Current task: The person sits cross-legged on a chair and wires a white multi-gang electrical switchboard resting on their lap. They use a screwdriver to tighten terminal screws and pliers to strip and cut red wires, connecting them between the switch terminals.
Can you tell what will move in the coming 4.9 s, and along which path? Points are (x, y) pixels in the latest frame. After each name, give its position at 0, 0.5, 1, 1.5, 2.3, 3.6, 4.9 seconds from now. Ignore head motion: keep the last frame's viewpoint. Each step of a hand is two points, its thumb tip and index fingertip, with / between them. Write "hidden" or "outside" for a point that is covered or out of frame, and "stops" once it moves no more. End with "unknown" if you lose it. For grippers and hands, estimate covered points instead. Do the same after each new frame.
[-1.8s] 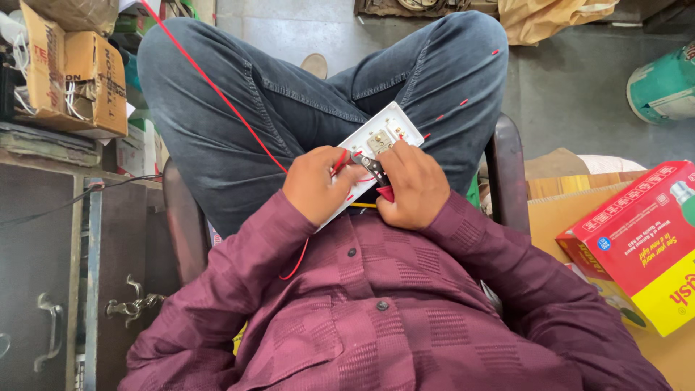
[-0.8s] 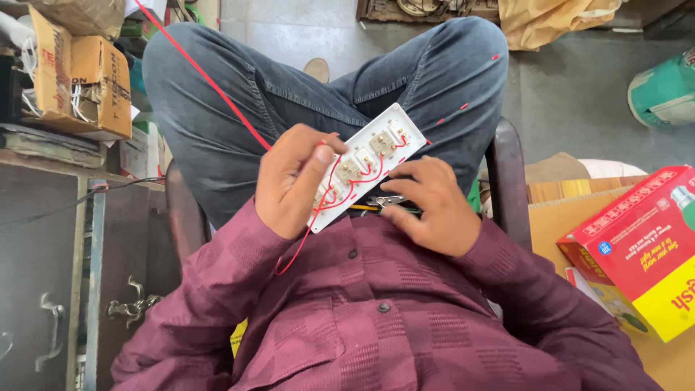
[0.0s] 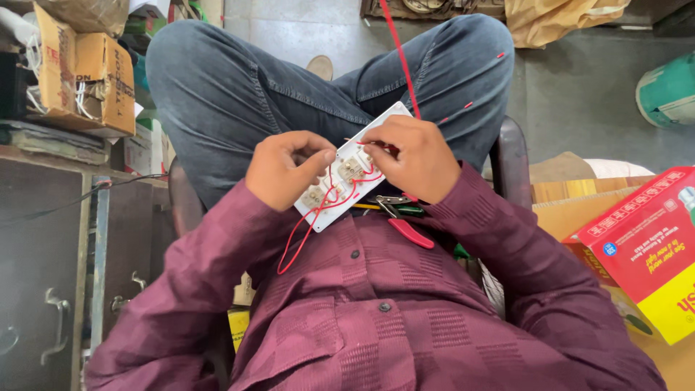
white multi-gang switchboard: (351, 168) (351, 168) (351, 168) (351, 168) (351, 168) (363, 169) (364, 175)
long red wire: (404, 65) (336, 77) (337, 73) (330, 74) (337, 71) (261, 91) (247, 121)
left hand: (331, 156)/(332, 153) (299, 176)/(309, 163) (309, 173)/(314, 170) (316, 167)/(320, 165) (311, 180)/(307, 164) (361, 163)/(378, 151) (352, 187)/(346, 188)
right hand: (367, 151)/(365, 143) (323, 173)/(325, 164) (328, 180)/(330, 172) (331, 176)/(333, 167) (333, 175)/(336, 167) (378, 172)/(371, 167) (391, 164)/(395, 156)

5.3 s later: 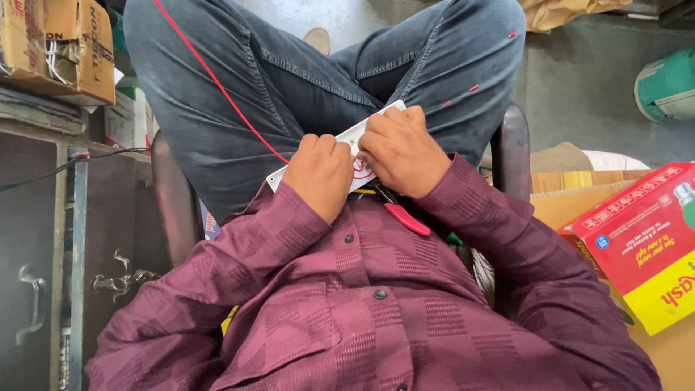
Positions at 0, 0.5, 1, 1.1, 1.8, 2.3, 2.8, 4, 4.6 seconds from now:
white multi-gang switchboard: (355, 155) (355, 154) (355, 153) (356, 152) (361, 151) (360, 140) (366, 134) (366, 142) (365, 144)
long red wire: (223, 91) (226, 89) (228, 85) (228, 82) (242, 80) (236, 62) (245, 45) (250, 69) (251, 70)
red-handled wire stripper pliers: (399, 211) (399, 211) (399, 211) (399, 211) (408, 187) (404, 142) stops
green and yellow screwdriver: (369, 192) (369, 192) (369, 192) (369, 192) (369, 192) (377, 193) (381, 179) (392, 130) (376, 144)
left hand: (347, 166)/(341, 168) (346, 164)/(341, 161) (347, 161)/(341, 157) (350, 160)/(342, 156) (352, 154)/(348, 152) (352, 150)/(357, 135) (358, 137)/(367, 134) (354, 149)/(366, 140) (354, 149)/(365, 140)
right hand: (364, 157)/(367, 151) (367, 155)/(364, 149) (372, 155)/(360, 148) (374, 152)/(359, 144) (412, 184)/(409, 170) (402, 206)/(399, 188) (434, 168)/(428, 159) (419, 114)/(422, 97) (382, 135)/(407, 124)

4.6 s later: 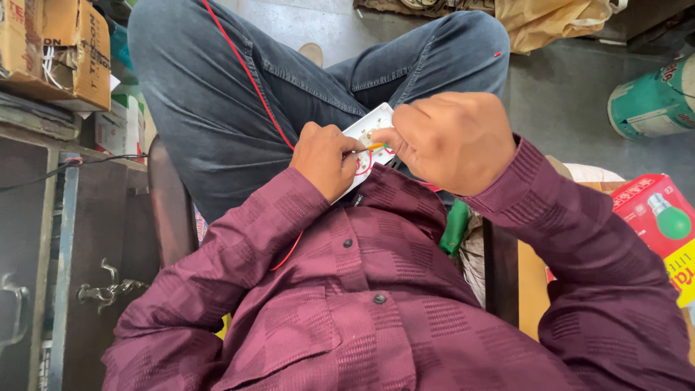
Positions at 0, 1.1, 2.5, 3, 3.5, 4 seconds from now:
white multi-gang switchboard: (362, 152) (362, 154) (337, 163) stops
long red wire: (251, 78) (250, 73) (208, 60) (230, 29) (329, 17) (326, 18)
red-handled wire stripper pliers: (428, 185) (428, 185) (428, 185) (439, 142) (485, 125) (509, 78)
green and yellow screwdriver: (380, 147) (377, 134) (385, 199) (375, 203) stops
left hand: (351, 157)/(361, 149) (343, 159)/(359, 149) (296, 157)/(299, 151) (321, 134)/(317, 135) (378, 118)/(381, 119) (381, 116)/(382, 114)
right hand: (381, 142)/(405, 131) (387, 137)/(380, 124) (393, 205)/(393, 192) (411, 187)/(392, 148) (460, 148)/(474, 131) (486, 116)/(496, 76)

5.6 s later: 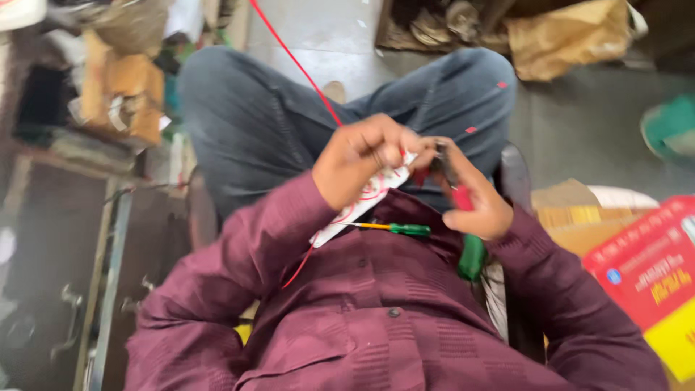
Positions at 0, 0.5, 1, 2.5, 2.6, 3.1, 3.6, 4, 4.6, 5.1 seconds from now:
long red wire: (303, 71) (374, 28) (399, 79) (448, 103) (466, 106) (296, 101) (280, 92) (275, 89) (285, 92) (248, 81)
red-handled wire stripper pliers: (451, 179) (417, 131) (437, 161) (475, 172) (503, 155) (464, 160) (439, 184) (425, 183) (414, 189) (415, 210)
left hand: (398, 154)/(405, 154) (160, 70)/(170, 69) (148, 89)/(149, 91) (286, 364)/(296, 360) (328, 281)/(365, 246) (369, 171)/(375, 162) (390, 159)/(391, 152) (391, 169)/(394, 162) (403, 177)/(383, 171) (369, 156)/(367, 149)
right hand: (446, 220)/(418, 158) (439, 177)/(389, 126) (443, 211)/(404, 149) (470, 210)/(448, 151) (504, 201)/(467, 147) (448, 204)/(434, 146) (435, 204)/(435, 158) (425, 202)/(417, 158) (414, 209)/(414, 174) (397, 216)/(404, 187)

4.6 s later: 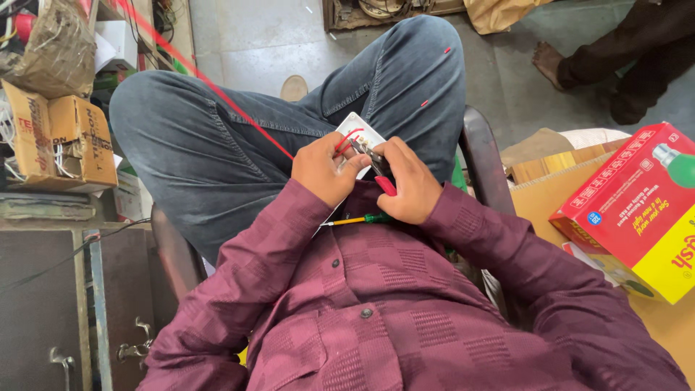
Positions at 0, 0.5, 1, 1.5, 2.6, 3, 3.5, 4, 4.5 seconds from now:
white multi-gang switchboard: (350, 147) (350, 147) (350, 147) (350, 147) (350, 147) (350, 147) (350, 147) (356, 164) (359, 167)
long red wire: (226, 99) (183, 95) (201, 91) (206, 101) (202, 89) (188, 98) (219, 96) (215, 110) (230, 118)
red-handled wire stripper pliers: (379, 171) (381, 192) (391, 209) stops
left hand: (368, 159)/(347, 158) (329, 146)/(327, 139) (325, 157)/(318, 154) (317, 135)/(310, 162) (323, 147)/(329, 141) (326, 143)/(331, 137) (349, 152)/(339, 137) (360, 168)/(348, 167) (359, 178)/(353, 176)
right hand: (387, 189)/(378, 154) (369, 201)/(369, 170) (326, 165)/(325, 167) (331, 158)/(346, 154) (329, 154)/(340, 151) (334, 154)/(339, 152) (359, 126)/(359, 118) (380, 147)/(378, 138) (379, 162)/(379, 154)

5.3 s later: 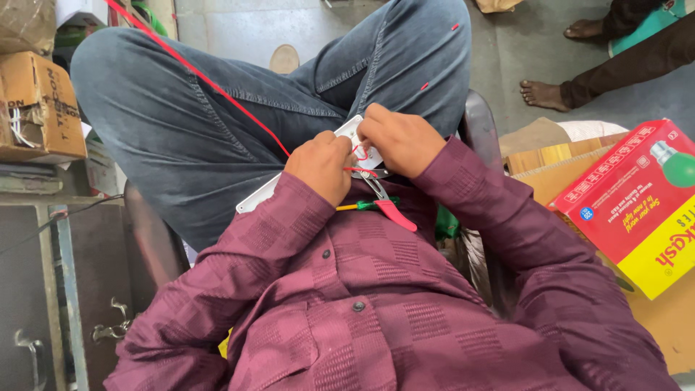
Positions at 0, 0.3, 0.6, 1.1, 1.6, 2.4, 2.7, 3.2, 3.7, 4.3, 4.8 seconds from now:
white multi-gang switchboard: (350, 150) (352, 148) (351, 147) (353, 148) (354, 148) (341, 160) (333, 145) (333, 145) (318, 177) (311, 178) (312, 177)
long red wire: (217, 88) (217, 86) (220, 85) (214, 85) (219, 84) (209, 85) (182, 104) (187, 93) (217, 60) (208, 68) (205, 65)
red-handled wire stripper pliers: (386, 201) (386, 201) (386, 201) (386, 201) (386, 201) (393, 184) (392, 148) (384, 150) stops
green and yellow screwdriver: (358, 205) (358, 205) (358, 205) (358, 205) (358, 205) (358, 205) (358, 205) (386, 179) (411, 106) (385, 112) (380, 114)
left hand: (351, 158)/(343, 157) (349, 160)/(342, 155) (354, 157)/(344, 152) (346, 156)/(342, 154) (357, 150)/(345, 147) (339, 154)/(333, 131) (327, 194)/(329, 186) (348, 199)/(343, 191) (336, 128)/(337, 106) (338, 129)/(355, 123) (337, 130)/(355, 126)
right hand: (371, 145)/(368, 138) (368, 148)/(363, 140) (363, 144)/(367, 133) (372, 146)/(363, 135) (370, 140)/(365, 131) (397, 185)/(387, 172) (406, 147)/(397, 142) (411, 178)/(405, 169) (438, 99)/(448, 90) (419, 109)/(410, 104) (413, 113)/(401, 105)

